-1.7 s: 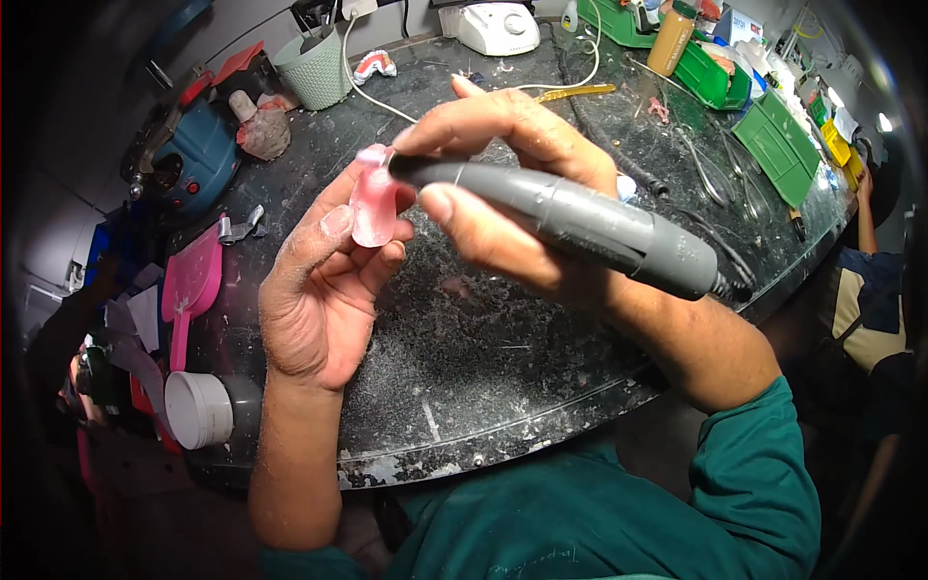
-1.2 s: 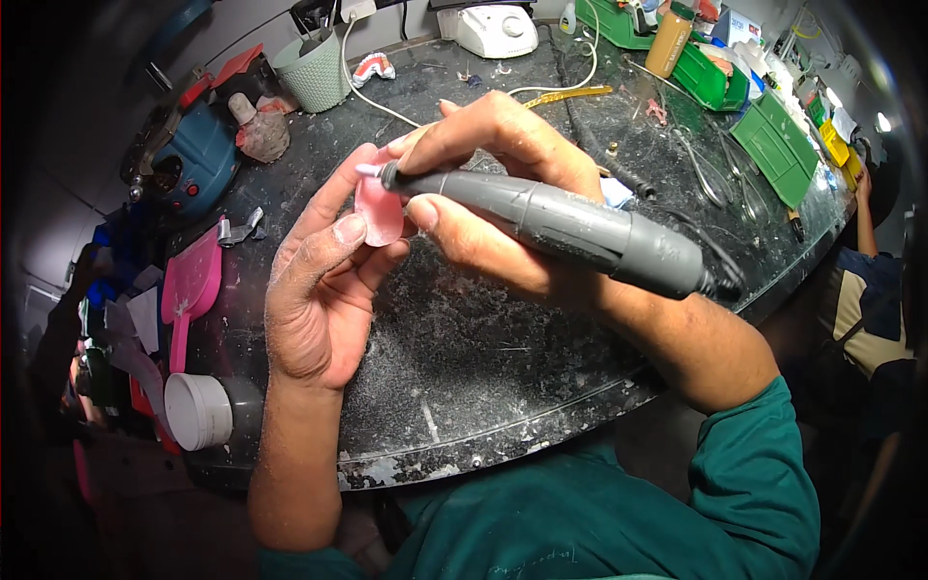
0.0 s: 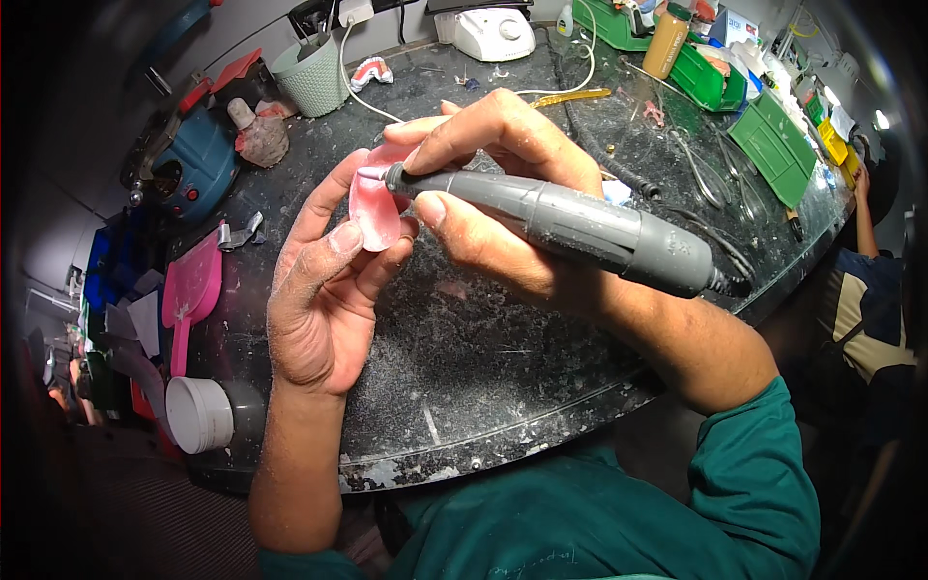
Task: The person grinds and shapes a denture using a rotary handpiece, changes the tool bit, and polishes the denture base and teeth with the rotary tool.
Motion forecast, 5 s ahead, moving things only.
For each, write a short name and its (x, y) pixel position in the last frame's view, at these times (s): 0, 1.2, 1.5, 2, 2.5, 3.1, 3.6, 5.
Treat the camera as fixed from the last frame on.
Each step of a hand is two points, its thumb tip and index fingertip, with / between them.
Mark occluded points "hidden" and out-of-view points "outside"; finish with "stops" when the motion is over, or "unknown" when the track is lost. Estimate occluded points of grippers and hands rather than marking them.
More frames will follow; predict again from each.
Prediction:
pink denture with white teeth: (377, 196) (375, 198) (376, 198) (382, 198) (390, 174) (413, 178) (385, 177) (346, 205)
gray rotary handpiece: (558, 222) (558, 222) (559, 221) (559, 232) (572, 177) (539, 182) (515, 217) (540, 28)
right hand: (419, 215)/(419, 164) (420, 215)/(421, 163) (422, 215)/(420, 167) (418, 221)/(423, 170) (451, 134)/(458, 84) (437, 180)/(438, 135) (424, 187)/(423, 140) (514, 20)/(515, 12)

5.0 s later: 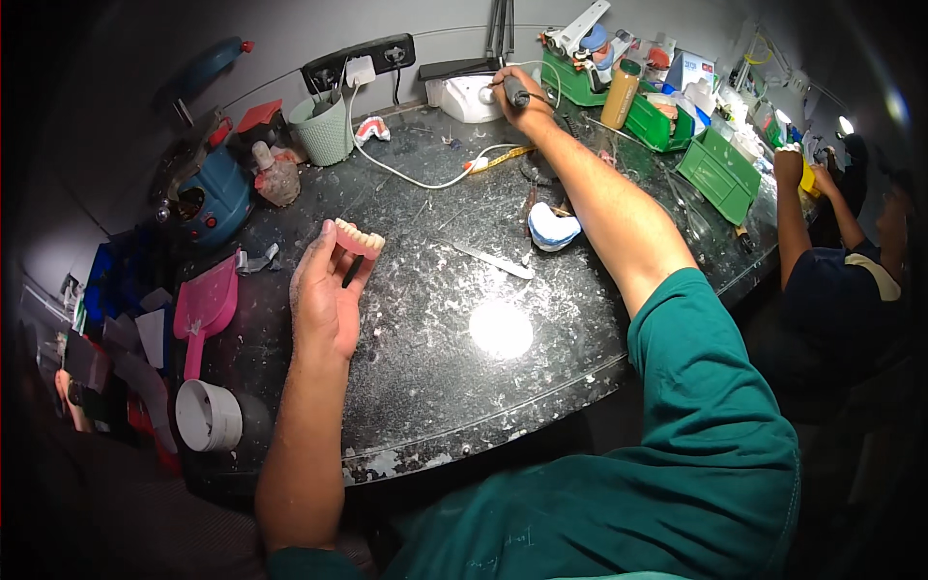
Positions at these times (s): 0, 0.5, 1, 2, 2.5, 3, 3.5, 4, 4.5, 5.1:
pink denture with white teeth: (358, 239) (343, 255) (368, 282) (379, 217) (399, 234) (374, 229) (391, 227) (372, 221) (391, 221) (378, 223)
gray rotary handpiece: (515, 91) (524, 91) (489, 184) (491, 269) (508, 259) (469, 262) (473, 251) (508, 260) (488, 256) (466, 242)
left hand: (324, 225)/(341, 222) (314, 224)/(345, 221) (305, 206)/(398, 227) (382, 233)/(361, 212) (390, 246)/(381, 210) (354, 243)/(343, 214) (375, 243)/(367, 215) (371, 244)/(354, 206) (367, 236)/(360, 200) (354, 233)/(348, 202)
right hand: (493, 86)/(494, 78) (501, 84)/(504, 77) (400, 196)/(409, 176) (419, 248)/(426, 205) (420, 245)/(428, 200) (411, 242)/(418, 204) (423, 220)/(428, 192) (437, 234)/(433, 196) (429, 227)/(438, 194) (422, 214)/(422, 191)

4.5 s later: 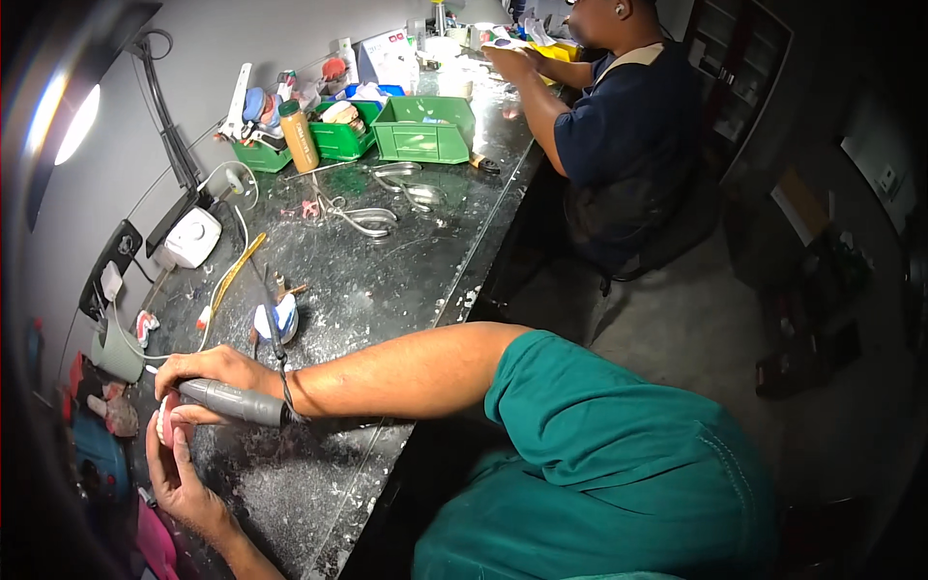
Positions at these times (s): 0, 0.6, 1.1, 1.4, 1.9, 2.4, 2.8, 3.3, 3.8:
pink denture with white teeth: (168, 420) (166, 426) (174, 416) (175, 411) (187, 415) (193, 402) (197, 410) stops
gray rotary handpiece: (229, 400) (215, 398) (239, 381) (231, 375) (247, 385) (257, 366) (260, 378) stops
left hand: (173, 436)/(152, 413) (165, 441)/(148, 419) (171, 442)/(150, 410) (173, 432)/(153, 405) (180, 429)/(171, 409) (191, 427)/(167, 404) stops
right hand: (178, 414)/(165, 388) (176, 403)/(162, 388) (187, 399)/(172, 391) (187, 391)/(175, 379) (202, 407)/(192, 391) (208, 383)/(200, 370) (226, 393)/(202, 377) (224, 393)/(205, 373) (219, 395)/(202, 373)

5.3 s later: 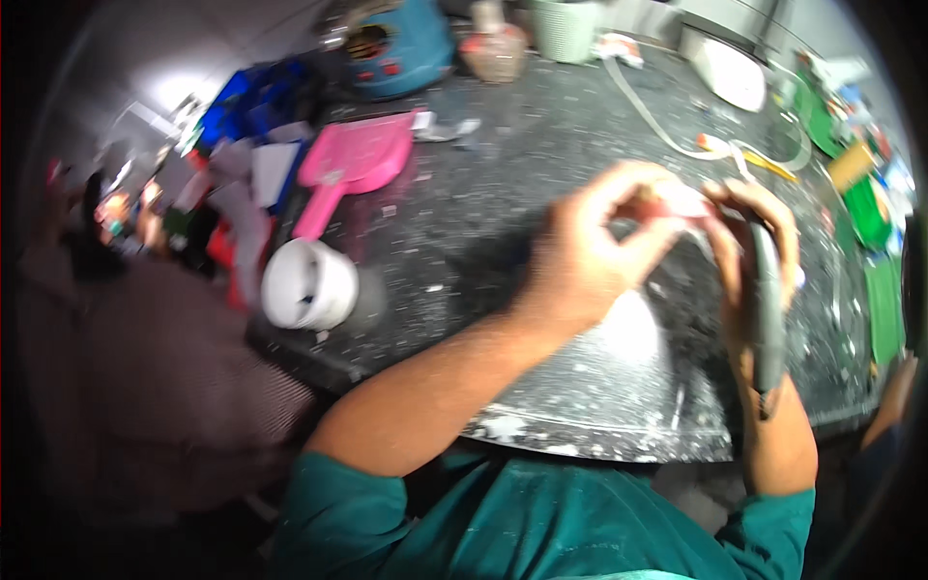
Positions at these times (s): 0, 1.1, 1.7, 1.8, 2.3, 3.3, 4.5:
pink denture with white teeth: (677, 204) (664, 187) stops
gray rotary handpiece: (766, 297) (759, 344) stops
left hand: (673, 227)/(667, 182) (655, 223)/(630, 162) (657, 224)/(635, 166) (658, 225)/(636, 168) (653, 224)/(637, 172) (644, 213)/(629, 168) (642, 212)/(632, 175)
right hand: (712, 225)/(733, 187) (689, 294)/(737, 254) (692, 291)/(738, 249) (693, 291)/(738, 248) (694, 290)/(735, 247) (690, 295)/(727, 255) (692, 296)/(735, 254)

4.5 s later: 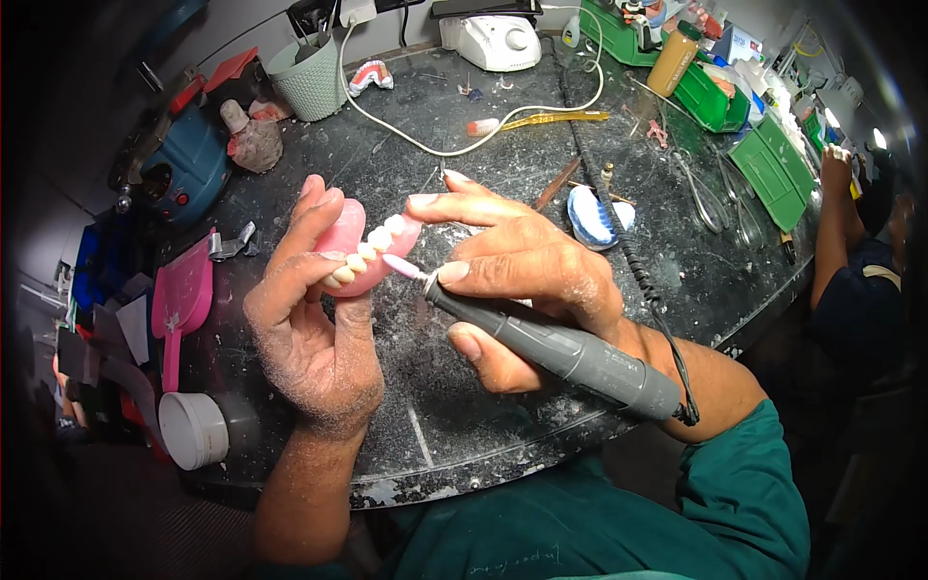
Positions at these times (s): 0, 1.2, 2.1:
left hand: (367, 266)/(323, 246) (372, 270)/(337, 251) (378, 270)/(344, 256)

